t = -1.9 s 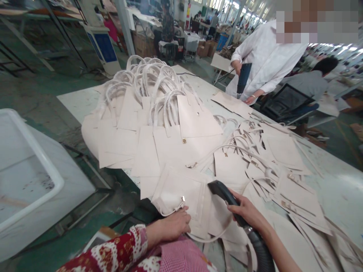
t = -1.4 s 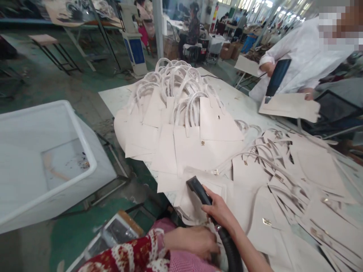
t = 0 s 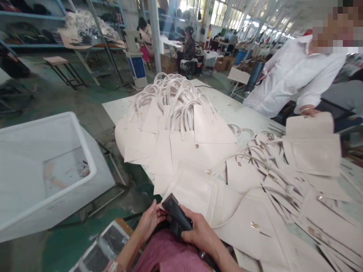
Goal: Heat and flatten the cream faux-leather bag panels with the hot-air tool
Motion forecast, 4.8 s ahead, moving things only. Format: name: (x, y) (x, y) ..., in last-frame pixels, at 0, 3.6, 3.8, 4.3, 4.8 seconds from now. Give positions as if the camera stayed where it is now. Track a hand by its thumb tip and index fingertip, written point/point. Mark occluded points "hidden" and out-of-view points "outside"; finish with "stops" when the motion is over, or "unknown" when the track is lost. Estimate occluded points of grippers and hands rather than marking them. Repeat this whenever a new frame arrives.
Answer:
black hot-air tool with hose: (179, 214) hidden outside outside outside
cream bag panel with straps: (196, 195) (269, 221) (260, 218) (251, 213) (256, 213)
left hand: (160, 202)/(169, 206) (260, 207)/(272, 202) (248, 240)/(265, 233) (244, 240)/(259, 237) (259, 199)/(265, 194)

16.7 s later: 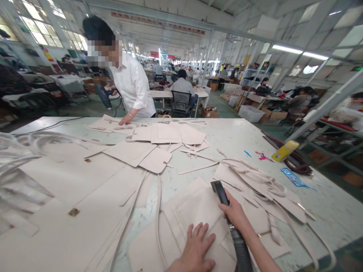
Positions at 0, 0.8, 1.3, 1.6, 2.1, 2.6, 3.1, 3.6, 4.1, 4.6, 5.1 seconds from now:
black hot-air tool with hose: (223, 197) (209, 189) (175, 223) (191, 227) (191, 244) (195, 252) outside (203, 248) (257, 263) outside outside
cream bag panel with straps: (190, 219) (184, 223) (182, 232) (185, 235) (188, 231) (191, 228) (192, 226) (189, 226) (181, 178) (192, 220) (193, 220)
left hand: (213, 267)/(214, 236) (160, 221)/(161, 203) (163, 218)/(165, 217) (167, 216)/(167, 218) (169, 217)/(169, 220) (170, 216)/(169, 221) (171, 217)/(170, 218) (169, 203)/(168, 196) (175, 178)/(178, 177) (196, 259)/(208, 249) (201, 260)/(208, 251)
right hand: (222, 205)/(223, 189) (204, 196)/(210, 183) (179, 238)/(178, 212) (196, 251)/(192, 219) outside/(192, 236) outside/(201, 244) outside outside/(206, 240) outside/(266, 264) outside outside

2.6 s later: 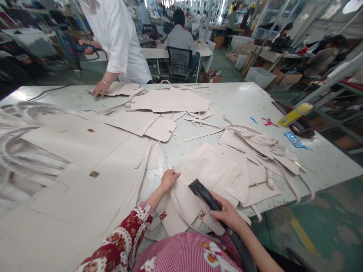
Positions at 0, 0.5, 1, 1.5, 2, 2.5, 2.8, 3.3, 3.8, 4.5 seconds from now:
black hot-air tool with hose: (205, 196) (222, 220) (213, 193) (258, 200) (284, 215) (245, 215) (258, 192) (247, 164) (234, 161) (202, 181)
cream bag panel with straps: (199, 181) (199, 180) (197, 180) (188, 141) (201, 175) (202, 175) (201, 182) (199, 184) (195, 184) (192, 184)
left hand: (179, 174)/(178, 177) (180, 174)/(179, 175) (178, 164)/(176, 158) (185, 139)/(187, 139) (204, 201)/(214, 194) (208, 201)/(214, 195) (208, 206)/(212, 202) (207, 210)/(209, 206) (201, 213)/(207, 209) (174, 204)/(182, 195)
right hand: (215, 213)/(209, 191) (229, 245)/(223, 216) (219, 213)/(215, 188) (257, 216)/(264, 200) (278, 228)/(293, 216) (248, 232)/(252, 213) (255, 203)/(261, 188) (244, 167)/(247, 157) (231, 168)/(235, 156) (202, 187)/(197, 171)

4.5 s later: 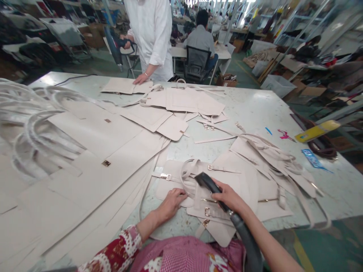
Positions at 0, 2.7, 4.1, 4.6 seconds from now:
black hot-air tool with hose: (212, 187) (298, 263) (232, 177) (228, 194)
cream bag panel with straps: (201, 189) (187, 118) stops
cream bag panel with straps: (221, 231) (221, 231) (225, 197) (228, 191)
right hand: (212, 194)/(207, 176) outside/(305, 262) (235, 190)/(232, 171) (236, 215)/(227, 188)

